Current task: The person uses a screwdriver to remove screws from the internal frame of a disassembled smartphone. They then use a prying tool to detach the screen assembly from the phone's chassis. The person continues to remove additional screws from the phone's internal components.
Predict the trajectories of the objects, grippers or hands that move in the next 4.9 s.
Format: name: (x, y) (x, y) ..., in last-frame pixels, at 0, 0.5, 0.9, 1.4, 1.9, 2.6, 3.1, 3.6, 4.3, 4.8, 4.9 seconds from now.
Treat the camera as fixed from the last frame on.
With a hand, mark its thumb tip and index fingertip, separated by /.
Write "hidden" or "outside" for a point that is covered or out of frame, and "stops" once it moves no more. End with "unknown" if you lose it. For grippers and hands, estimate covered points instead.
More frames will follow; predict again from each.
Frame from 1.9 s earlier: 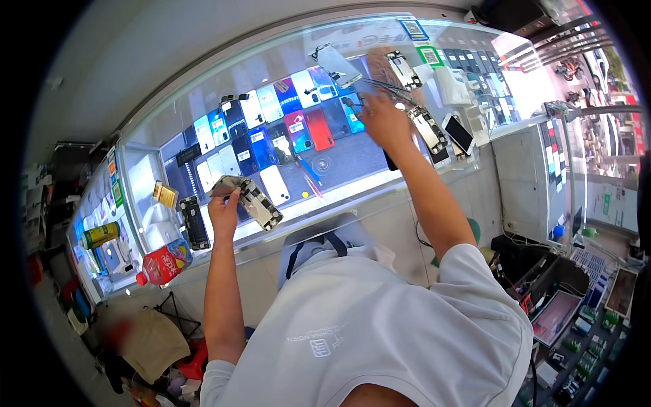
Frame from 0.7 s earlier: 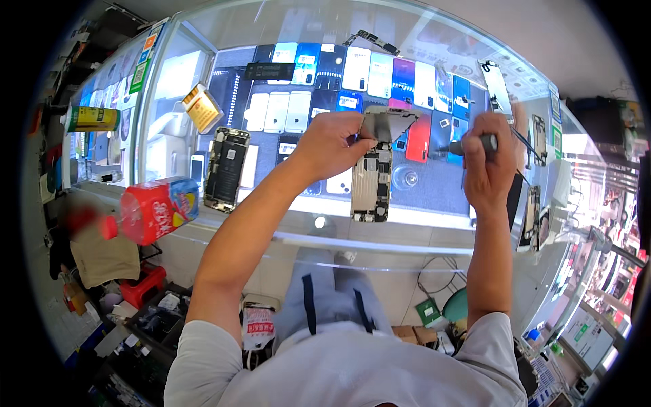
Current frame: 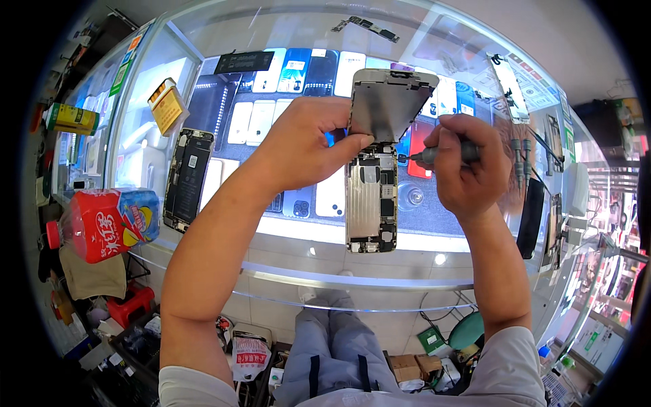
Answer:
opened smartphone with hinged screen: (374, 169) (376, 168) (378, 168) (378, 168) (379, 169) (372, 168) (376, 168) (375, 169) (375, 169) (370, 182) (370, 182)
gray precision screwdriver: (441, 155) (436, 152) (426, 155) (424, 156) (437, 148) (494, 174) (452, 172) (455, 172) (467, 168) (497, 149) (500, 153)
right hand: (440, 131)/(444, 121) (427, 131)/(426, 117) (417, 157)/(409, 135) (404, 155)/(410, 131) (414, 153)/(427, 128) (480, 172)/(490, 161) (434, 174)/(450, 159) (442, 172)/(456, 158) (455, 169)/(476, 149) (491, 161)/(497, 136) (497, 163)/(498, 135)

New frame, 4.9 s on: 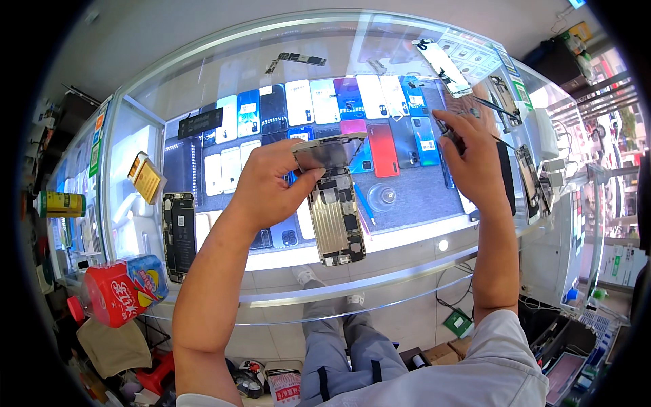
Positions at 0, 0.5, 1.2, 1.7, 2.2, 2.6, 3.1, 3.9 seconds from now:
gray precision screwdriver: (448, 131) (432, 139) (395, 157) (378, 167) (371, 172) (359, 177) (359, 178) (458, 136)
left hand: (320, 176)/(318, 169) (317, 174)/(319, 167) (321, 168)/(324, 161) (325, 167)/(323, 161) (324, 166)/(322, 160) (329, 166)/(326, 158) (326, 165)/(325, 158) (316, 172)/(316, 167)
right hand: (447, 141)/(440, 116) (437, 150)/(425, 121) (386, 151)/(393, 139) (374, 148)/(369, 138) (365, 152)/(356, 146) (362, 176)/(344, 161) (351, 185)/(349, 163) (452, 141)/(448, 117)

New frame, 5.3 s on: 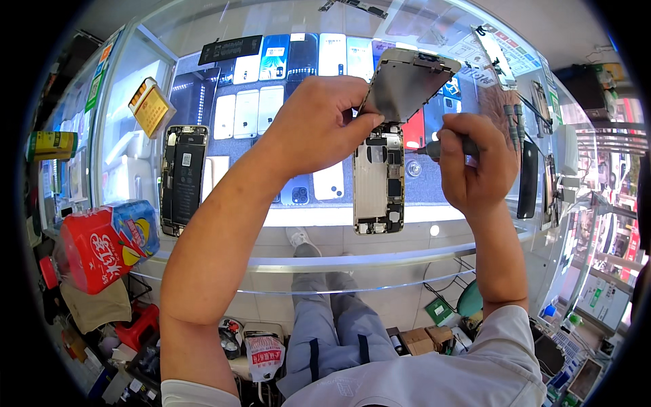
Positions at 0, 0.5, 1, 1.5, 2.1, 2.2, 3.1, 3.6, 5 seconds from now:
gray precision screwdriver: (446, 149) (440, 139) (439, 140) (430, 147) (435, 142) (445, 137) hidden hidden (432, 139)
right hand: (442, 129)/(445, 117) (436, 119)/(442, 107) (437, 120)/(441, 110) (422, 149)/(419, 122) (424, 144)/(429, 123) (428, 135)/(435, 119) (484, 130)/(487, 106) (484, 139)/(484, 107) (429, 124)/(436, 108)

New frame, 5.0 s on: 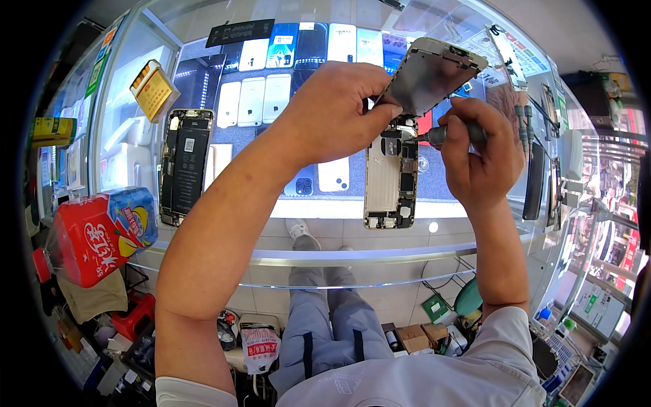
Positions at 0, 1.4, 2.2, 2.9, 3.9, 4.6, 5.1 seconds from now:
gray precision screwdriver: (448, 134) (444, 135) (504, 135) (511, 153) (442, 125) (439, 124) (424, 125)
left hand: (391, 113)/(392, 103) (393, 113)/(390, 101) (382, 114)/(382, 112) (386, 115)/(385, 110) (395, 111)/(391, 103) stops
right hand: (445, 119)/(454, 104) (428, 135)/(436, 111) (502, 134)/(505, 114) (509, 149)/(509, 123) (435, 110)/(441, 95) (440, 108)/(440, 93) (425, 115)/(426, 98)

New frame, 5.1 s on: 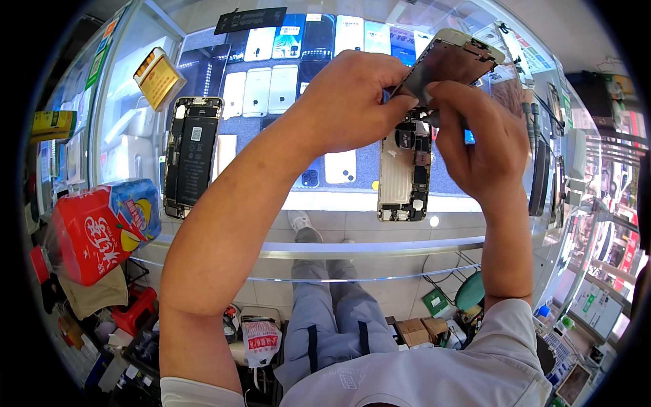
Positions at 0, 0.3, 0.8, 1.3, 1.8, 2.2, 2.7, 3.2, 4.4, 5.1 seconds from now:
gray precision screwdriver: (439, 118) (443, 120) (453, 120) (522, 161) (515, 159) (510, 157) (504, 155) (447, 149) hidden hidden
left hand: (406, 102)/(402, 94) (408, 103)/(401, 93) (410, 105)/(401, 95) (400, 108)/(390, 100) (394, 105)/(392, 103) (396, 105)/(394, 102) (405, 104)/(397, 101) (406, 103)/(399, 98) (403, 102)/(397, 97) (411, 99)/(393, 98)
right hand: (440, 109)/(443, 91) (430, 118)/(443, 91) (438, 122)/(451, 100) (519, 160)/(530, 163) (511, 132)/(515, 116) (507, 137)/(513, 113) (497, 153)/(494, 138) (432, 147)/(428, 129) (436, 139)/(439, 129) (439, 143)/(443, 140)

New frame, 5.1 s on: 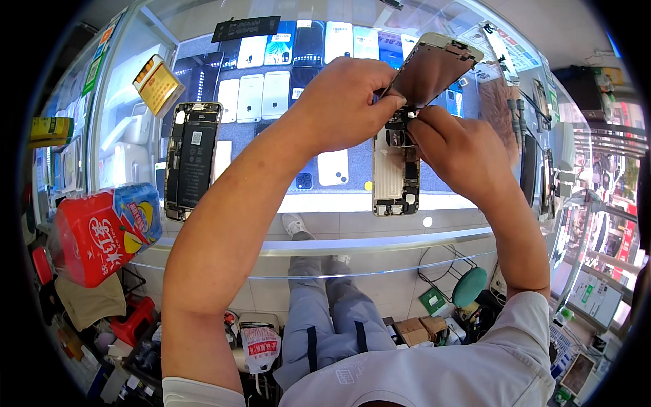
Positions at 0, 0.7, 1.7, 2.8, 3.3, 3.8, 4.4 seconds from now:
right hand: (427, 141)/(431, 138) (427, 140)/(429, 137) (425, 128)/(433, 125) (426, 126)/(437, 129) (427, 127)/(437, 124) (420, 124)/(430, 118) (420, 123)/(430, 119)

